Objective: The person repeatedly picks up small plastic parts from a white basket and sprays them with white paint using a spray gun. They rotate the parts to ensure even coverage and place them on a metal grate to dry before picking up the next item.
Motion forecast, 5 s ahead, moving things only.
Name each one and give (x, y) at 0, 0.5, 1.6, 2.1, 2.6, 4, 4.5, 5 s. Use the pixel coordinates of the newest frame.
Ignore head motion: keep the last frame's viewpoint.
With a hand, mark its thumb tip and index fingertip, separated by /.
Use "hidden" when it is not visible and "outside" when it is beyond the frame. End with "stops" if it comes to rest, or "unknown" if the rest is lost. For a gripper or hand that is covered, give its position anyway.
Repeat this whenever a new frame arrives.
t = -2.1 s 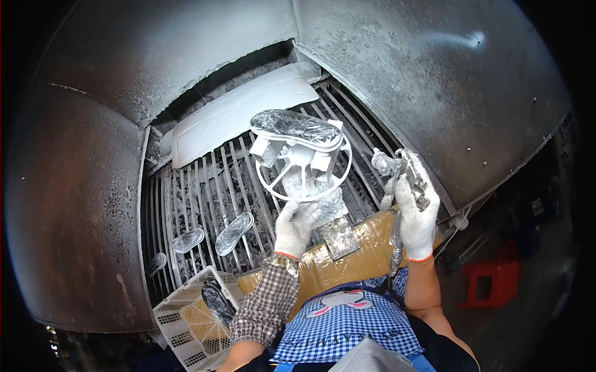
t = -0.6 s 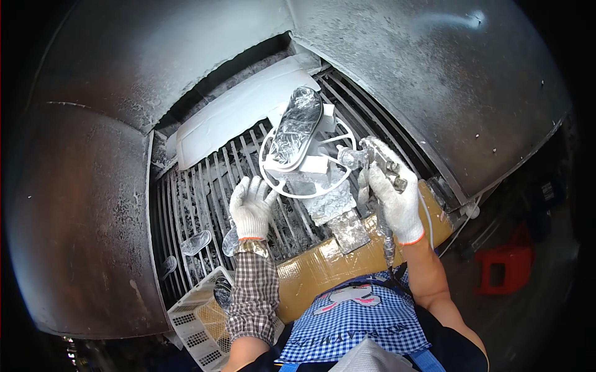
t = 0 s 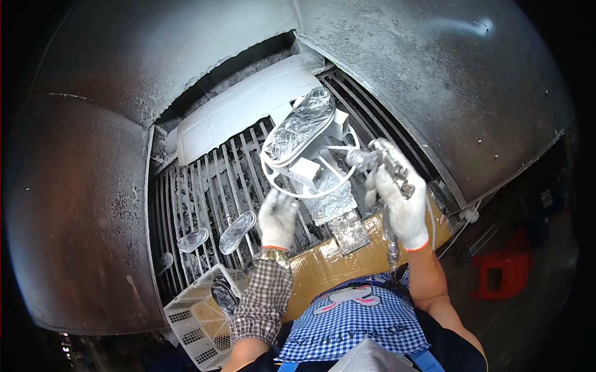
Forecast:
metal spray gun: (380, 165) (381, 159) (404, 152) (419, 155) (410, 173) (363, 169) (384, 156) (371, 173)
left hand: (273, 194)/(277, 193) (290, 200)/(301, 189) (252, 194)/(262, 188) (251, 190)/(255, 187) (304, 199)/(314, 187) (272, 209)/(280, 203) (287, 206)/(297, 195) (284, 201)/(294, 189)
right hand: (376, 173)/(378, 146) (375, 168)/(376, 142) (402, 156)/(401, 134) (416, 160)/(417, 136) (407, 182)/(407, 153) (358, 174)/(357, 148) (378, 163)/(383, 136) (369, 185)/(369, 152)

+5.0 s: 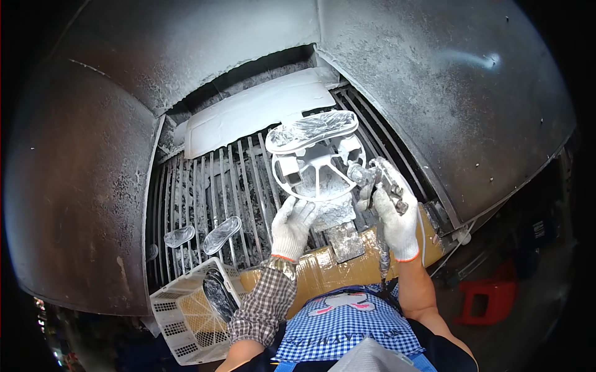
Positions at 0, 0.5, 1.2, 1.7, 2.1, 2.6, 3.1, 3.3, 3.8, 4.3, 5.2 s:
metal spray gun: (378, 181) (404, 215) (404, 230) (407, 230) (408, 230) (408, 232) (404, 230) (404, 229) (402, 231) (396, 235) (352, 243)
film-wrapped shoe sole: (312, 131) (312, 131) (301, 130) (253, 219) (272, 224) (253, 225) stops
film-wrapped shoe sole: (219, 295) (219, 295) (219, 295) (219, 295) (219, 295) (219, 295) (224, 292) (223, 292) (174, 274) (299, 237) (334, 220)
left hand: (289, 203)/(300, 193) (313, 166)/(320, 162) (303, 135)/(307, 131) (251, 221)/(255, 217) (268, 227)/(275, 222) (256, 244)/(254, 238) (226, 281)/(203, 277) (224, 284)/(203, 282) (152, 275)/(136, 266) (275, 254)/(275, 238) (303, 243)/(317, 227)
right hand: (376, 191)/(377, 163) (396, 215)/(404, 204) (396, 232)/(402, 222) (399, 232)/(405, 221) (399, 232)/(406, 221) (399, 234)/(406, 224) (395, 232)/(401, 223) (395, 231)/(401, 221) (394, 234)/(400, 223) (389, 237)/(398, 222) (348, 250)/(352, 221)

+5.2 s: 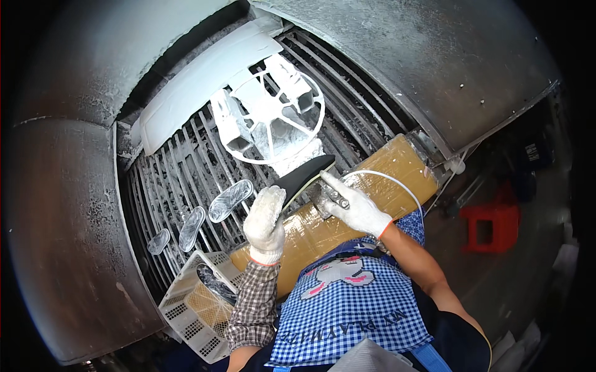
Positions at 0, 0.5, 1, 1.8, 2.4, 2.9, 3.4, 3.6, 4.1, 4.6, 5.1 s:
metal spray gun: (331, 198) (326, 201) (362, 175) (375, 180) (376, 180) (355, 160) (275, 137) (285, 130) (308, 117) (334, 107) (359, 100)
film-wrapped shoe sole: (301, 179) (299, 177) (295, 174) (247, 82) (254, 83) stops
left hand: (275, 213)/(282, 192) (272, 215)/(281, 195) (261, 198)/(239, 178) (206, 94)/(199, 80) (212, 99)/(202, 93) (225, 157)/(216, 153) (277, 173)/(274, 152) (275, 171)/(275, 153) (272, 172)/(273, 154) (270, 171)/(271, 155) (258, 172)/(259, 157)
right hand: (328, 207)/(324, 172) (321, 215)/(313, 178) (354, 185)/(357, 159) (366, 187)/(369, 166) (367, 187)/(369, 168) (350, 172)/(349, 141) (273, 160)/(264, 115) (281, 146)/(276, 105) (304, 131)/(303, 99) (329, 117)/(331, 84) (356, 107)/(356, 75)

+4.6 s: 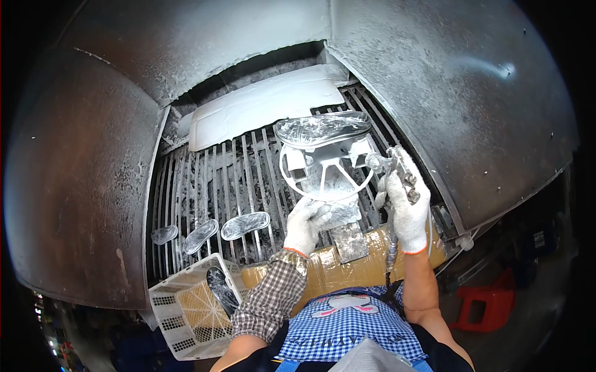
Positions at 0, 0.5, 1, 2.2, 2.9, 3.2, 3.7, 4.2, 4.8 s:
metal spray gun: (393, 170) (412, 170) (423, 184) (391, 188) (383, 181) (396, 167) (396, 163) (380, 181) (410, 175)
left hand: (314, 207)/(318, 194) (304, 204)/(307, 191) (318, 205)/(324, 192) (265, 185)/(274, 181) (256, 176)/(266, 171) (270, 185)/(275, 184) (298, 200)/(312, 196) (291, 199)/(304, 190) (271, 192)/(282, 186)
right hand: (389, 177)/(394, 152) (409, 174)/(414, 150) (420, 189)/(425, 165) (388, 200)/(388, 171) (380, 192)/(381, 165) (389, 173)/(396, 150) (388, 171)/(395, 147) (375, 190)/(376, 163) (405, 181)/(410, 157)

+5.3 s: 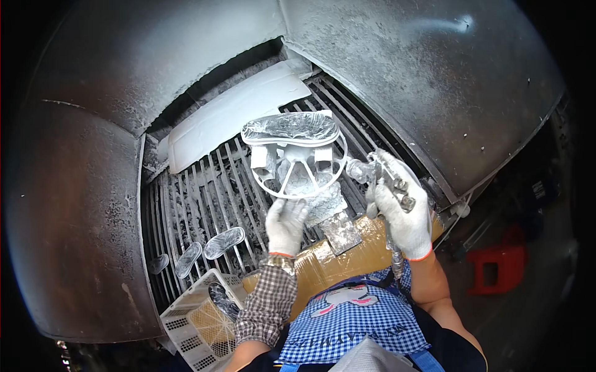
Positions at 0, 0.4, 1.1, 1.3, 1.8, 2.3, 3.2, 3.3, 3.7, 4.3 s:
metal spray gun: (380, 177) (388, 168) (388, 174) (374, 178) (354, 176) (359, 159) (383, 154) (373, 155) (343, 168) (398, 156)
left hand: (280, 201)/(286, 202) (290, 200)/(302, 193) (261, 202)/(273, 194) (251, 201)/(261, 196) (255, 208)/(265, 203) (274, 210)/(284, 202) (273, 200)/(283, 189) (270, 200)/(281, 190) (268, 200)/(279, 191) (289, 173)/(295, 167)
right hand: (378, 185)/(379, 155) (384, 178)/(387, 148) (386, 187)/(386, 155) (374, 189)/(373, 158) (351, 188)/(349, 158) (358, 170)/(358, 143) (381, 162)/(384, 135) (368, 163)/(371, 135) (341, 184)/(339, 151) (392, 159)/(397, 141)

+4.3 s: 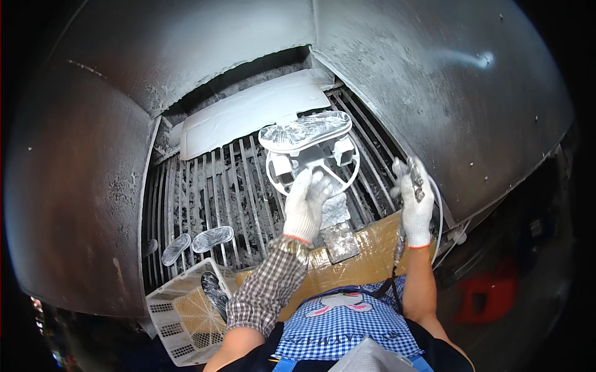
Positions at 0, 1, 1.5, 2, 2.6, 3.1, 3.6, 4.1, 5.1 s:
metal spray gun: (409, 175) (397, 238) (401, 240) (401, 239) (400, 238) (397, 237) (392, 239) (366, 244) (345, 243)
film-wrapped shoe sole: (304, 131) (224, 172) (266, 227) (234, 208) stops
film-wrapped shoe sole: (214, 293) (214, 293) (214, 293) (214, 293) (214, 293) (218, 298) (202, 252) (312, 229) (329, 222)
left hand: (304, 174)/(310, 170) (237, 176)/(238, 171) (271, 231)/(275, 227) (253, 213)/(258, 214) (208, 269)/(194, 271) (213, 281)/(207, 281) (183, 272)/(166, 258) (287, 249)/(291, 235) (291, 252)/(302, 232)
right hand: (403, 177)/(409, 161) (390, 239)/(395, 230) (393, 238)/(399, 227) (392, 239)/(398, 228) (392, 237)/(395, 227) (389, 237)/(394, 229) (385, 244)/(391, 230) (360, 254)/(366, 227) (342, 254)/(345, 223)

